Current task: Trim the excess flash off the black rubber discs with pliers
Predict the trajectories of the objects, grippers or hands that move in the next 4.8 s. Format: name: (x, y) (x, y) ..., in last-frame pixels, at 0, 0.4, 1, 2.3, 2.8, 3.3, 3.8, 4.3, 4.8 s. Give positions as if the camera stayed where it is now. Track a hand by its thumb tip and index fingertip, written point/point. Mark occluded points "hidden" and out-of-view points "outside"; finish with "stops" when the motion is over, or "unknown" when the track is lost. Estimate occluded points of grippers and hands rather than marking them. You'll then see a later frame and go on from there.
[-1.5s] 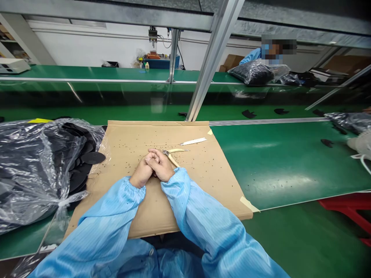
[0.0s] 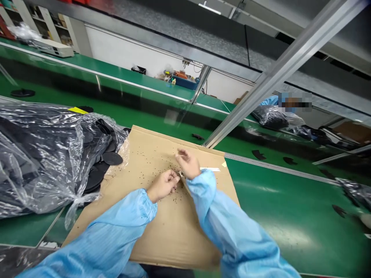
cream-handled cutting pliers: (183, 178) (183, 178) (183, 178) (185, 178) (184, 178) (190, 178) (179, 183) (177, 185) (175, 187)
notched black rubber piece: (197, 137) (195, 136) (176, 158) (163, 166) (163, 166) (162, 161) (160, 168) (158, 171) (159, 174)
left hand: (180, 178)/(176, 180) (181, 178)/(177, 180) (168, 161)/(170, 167) (170, 168)/(167, 167) (170, 168)/(166, 166) (168, 162)/(164, 159) (167, 161)/(166, 164) (168, 163)/(168, 164) (171, 166)/(169, 166)
right hand: (176, 155)/(177, 151) (188, 135)/(191, 140) (184, 164)/(181, 160) (183, 183)/(185, 172) (184, 182)/(183, 174) (186, 182)/(186, 173) (175, 187)/(176, 176) (174, 190)/(174, 179) (173, 192)/(173, 183)

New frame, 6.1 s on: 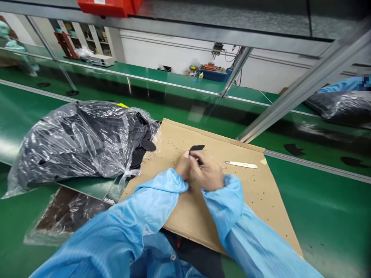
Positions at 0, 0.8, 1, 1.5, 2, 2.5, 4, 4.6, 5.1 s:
notched black rubber piece: (197, 149) (195, 154) (194, 155) (199, 154) (198, 157) (200, 161) (204, 158) (203, 160) (200, 160)
oval black rubber disc: (148, 145) (161, 145) (205, 154) (215, 159) (205, 160) (207, 165) (204, 162) (202, 164) (204, 159)
right hand: (191, 158)/(187, 155) (159, 146)/(160, 140) (203, 154)/(209, 149) (218, 158)/(218, 157) (209, 160)/(211, 162) (207, 163)/(207, 176) (210, 164)/(204, 160) (208, 165)/(202, 161) (207, 162)/(202, 158)

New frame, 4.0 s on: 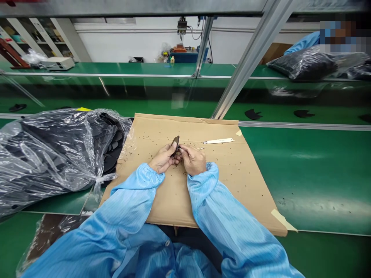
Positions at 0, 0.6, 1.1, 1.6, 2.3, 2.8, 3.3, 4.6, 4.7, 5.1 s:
notched black rubber piece: (176, 144) (174, 147) (172, 148) (171, 143) (167, 141) (170, 144) (169, 147) (172, 149) stops
oval black rubber disc: (177, 148) (175, 151) (176, 145) (180, 144) (184, 143) (179, 145) (177, 148) (178, 151) (177, 151) (174, 150)
left hand: (177, 142)/(178, 148) (175, 142)/(177, 150) (171, 138)/(178, 145) (174, 141)/(174, 139) (171, 139)/(171, 138) (177, 145)/(175, 140) (178, 147)/(175, 141) (180, 153)/(179, 149) (178, 150)/(177, 146) (176, 144)/(177, 146)
right hand: (182, 149)/(177, 146) (180, 150)/(175, 148) (179, 148)/(175, 145) (182, 146)/(181, 143) (183, 144)/(185, 143) (182, 146)/(182, 142) (181, 148)/(180, 142) (177, 153)/(186, 162) (176, 154)/(184, 161) (179, 153)/(174, 147)

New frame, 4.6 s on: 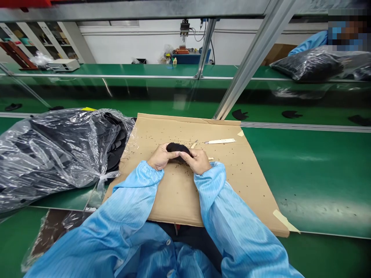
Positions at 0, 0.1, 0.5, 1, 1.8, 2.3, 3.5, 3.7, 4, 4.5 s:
notched black rubber piece: (174, 148) (173, 148) (176, 148) (178, 149) (176, 148) (158, 108) (143, 108) stops
oval black rubber disc: (180, 150) (179, 150) (177, 149) (179, 151) (179, 149) (159, 109) (143, 108) stops
left hand: (182, 153)/(181, 148) (180, 150)/(179, 145) (178, 144)/(179, 145) (179, 145)/(179, 148) (179, 145)/(178, 141) (157, 114)/(153, 106) (191, 150)/(191, 146) (188, 148)/(191, 147) (190, 148)/(192, 147) (202, 166)/(193, 143)
right hand: (179, 152)/(187, 162) (178, 153)/(185, 160) (181, 152)/(176, 146) (183, 151)/(177, 147) (186, 144)/(183, 144) (187, 145)/(182, 146) (182, 148)/(180, 152) (183, 149)/(181, 154) (183, 150)/(180, 153) (183, 150)/(183, 155)

